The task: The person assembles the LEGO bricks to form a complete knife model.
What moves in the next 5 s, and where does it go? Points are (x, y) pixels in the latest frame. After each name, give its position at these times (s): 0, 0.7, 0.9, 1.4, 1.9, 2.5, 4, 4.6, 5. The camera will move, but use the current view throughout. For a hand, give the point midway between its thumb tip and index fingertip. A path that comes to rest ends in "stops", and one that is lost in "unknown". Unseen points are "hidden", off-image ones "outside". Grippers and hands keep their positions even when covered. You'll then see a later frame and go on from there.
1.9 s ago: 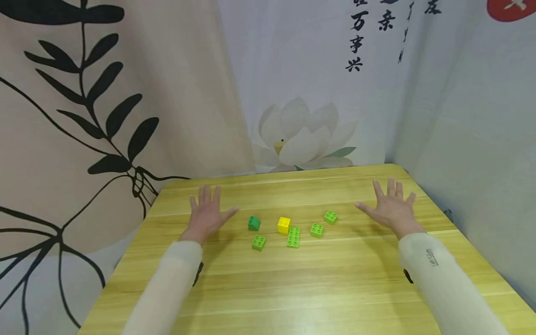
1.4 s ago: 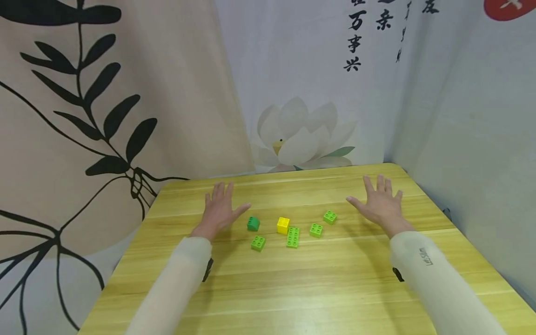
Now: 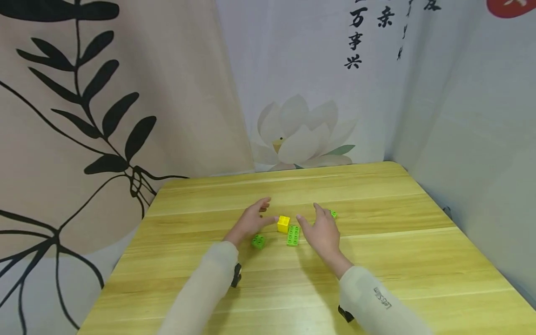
long lime green brick: (293, 235) (293, 235) (293, 235) (293, 235) (293, 234) (294, 234) (297, 217) (287, 222) (285, 223)
left hand: (270, 206) (274, 216) (274, 217) (276, 220) (277, 221) (277, 221) (277, 228) stops
right hand: (302, 209) (287, 230) (287, 232) (287, 236) (286, 240) (289, 239) (297, 220) (288, 222) (285, 223)

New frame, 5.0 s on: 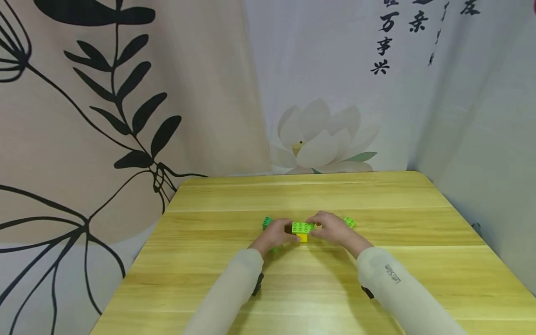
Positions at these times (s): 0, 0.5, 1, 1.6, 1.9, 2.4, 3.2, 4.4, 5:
right hand: (303, 228) (301, 228) (301, 227) (301, 228) (301, 228) (302, 227) (340, 214) (346, 225) (338, 218)

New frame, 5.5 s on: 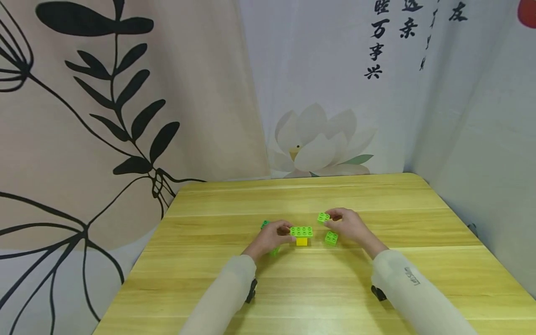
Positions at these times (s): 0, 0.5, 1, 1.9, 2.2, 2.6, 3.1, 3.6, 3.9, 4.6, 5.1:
lime green square brick: (323, 218) (310, 223) (303, 226) stops
right hand: (320, 218) (307, 223) (300, 227) (296, 227) (297, 228) (297, 228) (298, 224) (312, 218) (325, 222) (331, 236) (329, 238)

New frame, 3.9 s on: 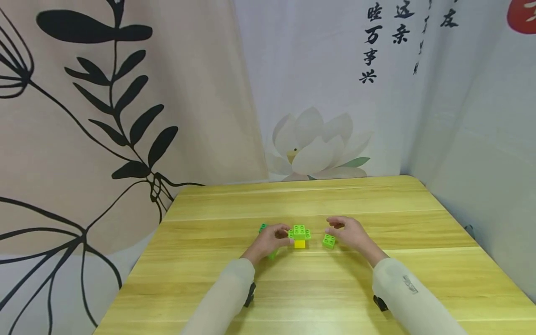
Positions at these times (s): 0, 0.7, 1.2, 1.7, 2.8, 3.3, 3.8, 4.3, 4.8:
lime green square brick: (328, 240) (328, 240) (329, 241) (329, 240) (317, 221) (303, 224) stops
right hand: (321, 224) (327, 239) (326, 241) (327, 241) (314, 222) (301, 224) (297, 225) stops

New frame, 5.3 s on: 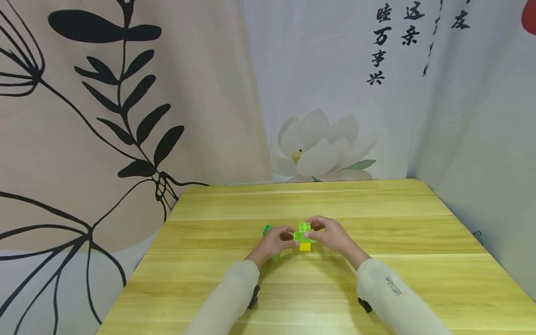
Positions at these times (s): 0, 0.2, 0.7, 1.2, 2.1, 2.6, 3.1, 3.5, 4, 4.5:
lime green square brick: (276, 258) (276, 258) (276, 258) (276, 258) (276, 258) (275, 253) (274, 253) (275, 251) (277, 235) (281, 225)
left hand: (293, 237) (293, 237) (293, 238) (286, 232) (267, 248) (268, 250) (269, 251) (270, 250) (272, 236) (276, 224)

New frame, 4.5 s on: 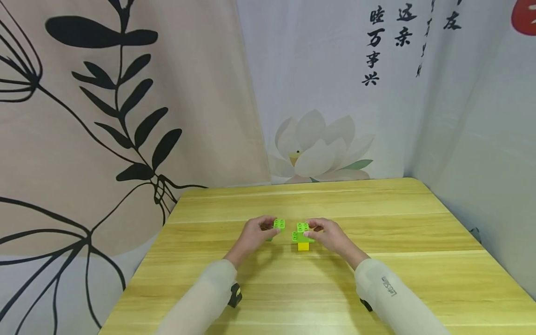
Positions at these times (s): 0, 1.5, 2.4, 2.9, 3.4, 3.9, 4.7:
lime green square brick: (279, 225) (302, 222) stops
left hand: (274, 224) (296, 224) (296, 223) (295, 223) (294, 223) (283, 214) (259, 229)

